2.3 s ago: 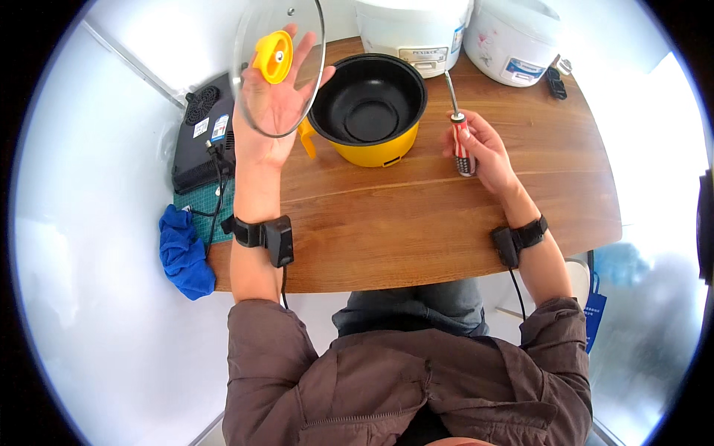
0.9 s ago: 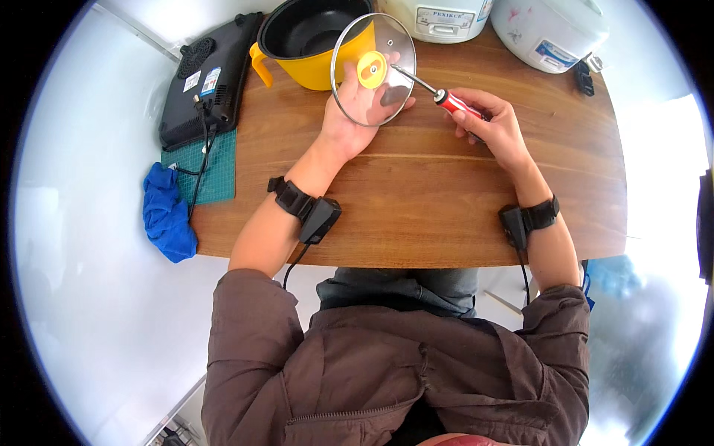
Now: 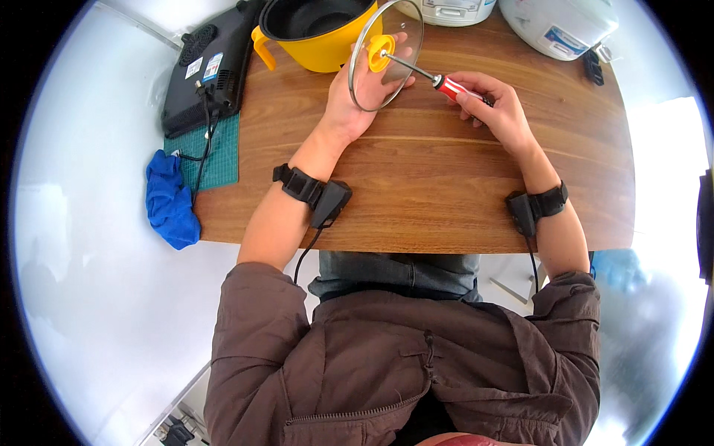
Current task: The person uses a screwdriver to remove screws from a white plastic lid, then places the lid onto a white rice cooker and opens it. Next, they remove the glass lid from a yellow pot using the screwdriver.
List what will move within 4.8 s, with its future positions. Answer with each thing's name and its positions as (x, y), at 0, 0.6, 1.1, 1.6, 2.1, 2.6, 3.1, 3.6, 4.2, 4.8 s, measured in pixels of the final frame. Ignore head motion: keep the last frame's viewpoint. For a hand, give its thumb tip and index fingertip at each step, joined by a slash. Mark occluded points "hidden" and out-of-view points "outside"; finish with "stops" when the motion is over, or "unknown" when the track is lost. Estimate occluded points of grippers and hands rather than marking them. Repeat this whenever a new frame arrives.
glass pot lid: (386, 55) (388, 54) (384, 54) (375, 53) (368, 53) (375, 54) (368, 55) stops
red and white striped screwdriver: (446, 85) (456, 71) (449, 71) (443, 70) (441, 67) (443, 69) (438, 76) stops
yellow lid knob: (379, 52) (375, 52) (370, 49) (365, 50) stops
small metal screw: (384, 54) hidden hidden (370, 53) (366, 51) (372, 54) stops
left hand: (357, 45)/(390, 33) (356, 48)/(385, 30) (353, 49)/(378, 29) (347, 49)/(371, 29) (342, 47)/(370, 29) (346, 50)/(368, 29) (337, 51)/(369, 32) (332, 51)/(369, 33) (337, 50)/(374, 34) (340, 50)/(376, 35)
right hand: (456, 95)/(447, 80) (509, 61)/(478, 61) (493, 67)/(475, 72) (484, 75)/(472, 70) (480, 76)/(478, 59) (493, 74)/(479, 64) (483, 85)/(472, 74) (481, 96)/(480, 74) (498, 77)/(488, 60) (485, 86)/(485, 67)

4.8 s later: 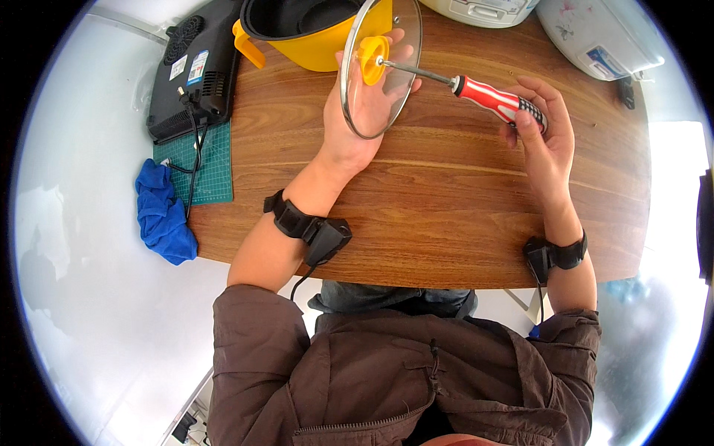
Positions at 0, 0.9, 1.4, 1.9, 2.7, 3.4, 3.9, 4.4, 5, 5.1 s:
glass pot lid: (382, 62) (372, 60) (399, 70) (407, 76) (428, 87) (428, 92) (426, 92) (428, 93) (416, 85) (415, 84)
red and white striped screwdriver: (469, 89) (463, 100) (477, 73) (447, 53) (458, 62) (470, 64) (464, 63) (470, 62) (465, 72) (462, 68)
yellow lid knob: (373, 59) (369, 57) (397, 71) (397, 69) (398, 76) (402, 75) (401, 76) (401, 75) (404, 69) (403, 69)
small metal screw: (382, 61) (375, 57) (403, 71) hidden hidden hidden hidden hidden (414, 82) (411, 80)
left hand: (344, 54)/(390, 33) (328, 50)/(384, 28) (363, 57)/(412, 49) (365, 63)/(413, 51) (372, 72)/(411, 49) (380, 74)/(414, 53) (372, 71)/(410, 52) (377, 70)/(414, 51) (373, 65)/(421, 56) (373, 63)/(421, 56)
right hand: (518, 108)/(517, 82) (495, 132)/(486, 95) (478, 104)/(457, 81) (415, 73)/(418, 69) (420, 80)/(416, 83) (420, 87)/(421, 86) (419, 83)/(415, 80) (417, 88)/(417, 81) stops

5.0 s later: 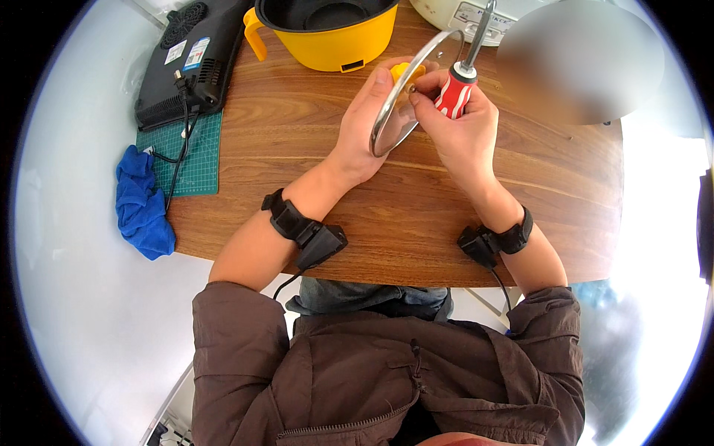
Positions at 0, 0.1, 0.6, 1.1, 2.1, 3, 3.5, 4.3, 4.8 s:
glass pot lid: (415, 91) (414, 90) (412, 95) (414, 92) (393, 77) (401, 80) (474, 77) (504, 84) (492, 83)
red and white striped screwdriver: (460, 84) (457, 80) (449, 88) (453, 90) (475, 66) (477, 67) (569, 58) (589, 68) (572, 60)
yellow lid knob: (406, 76) (405, 76) (406, 78) (405, 78) (391, 78) (401, 81) (384, 71) (418, 113) (454, 96)
small metal screw: (413, 89) (410, 87) (413, 88) (416, 89) hidden hidden (455, 77) stops
left hand: (379, 69)/(421, 66) (379, 67)/(421, 66) (380, 69)/(422, 63) (379, 69)/(422, 67) (361, 59)/(406, 53) (365, 57)/(421, 56) (391, 76)/(402, 62) (424, 134)/(419, 98) (418, 116)/(435, 88)
right hand: (414, 97)/(419, 89) (412, 95)/(419, 88) (413, 96)/(418, 93) (417, 98)/(422, 87) (459, 73)/(469, 72) (451, 74)/(453, 76) (542, 59)/(535, 48) (565, 63)/(562, 52) (550, 62)/(546, 50)

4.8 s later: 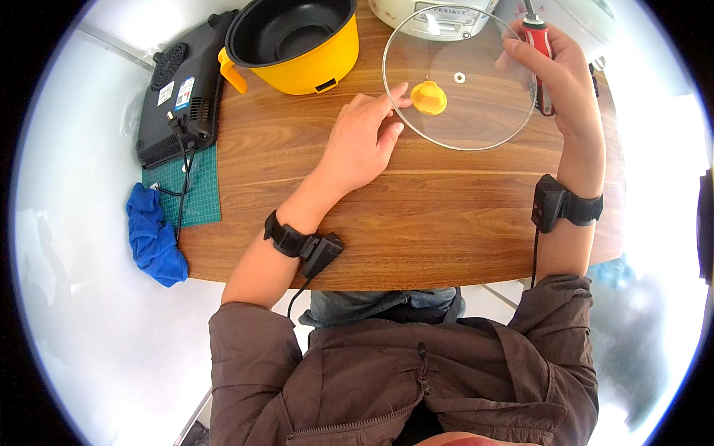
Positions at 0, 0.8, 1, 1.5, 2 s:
glass pot lid: (460, 77) (459, 129) (459, 139) (461, 150) (466, 159)
red and white striped screwdriver: (535, 36) (503, 71) (493, 80) (487, 80) (495, 67)
left hand: (395, 123)/(406, 93) (400, 118)/(405, 97) (406, 132)/(409, 109) (413, 143)/(414, 118) (418, 138)/(420, 116)
right hand: (511, 43)/(508, 31) (484, 90)/(487, 85) (484, 103)/(487, 98) (480, 103)/(484, 94) (490, 90)/(496, 83)

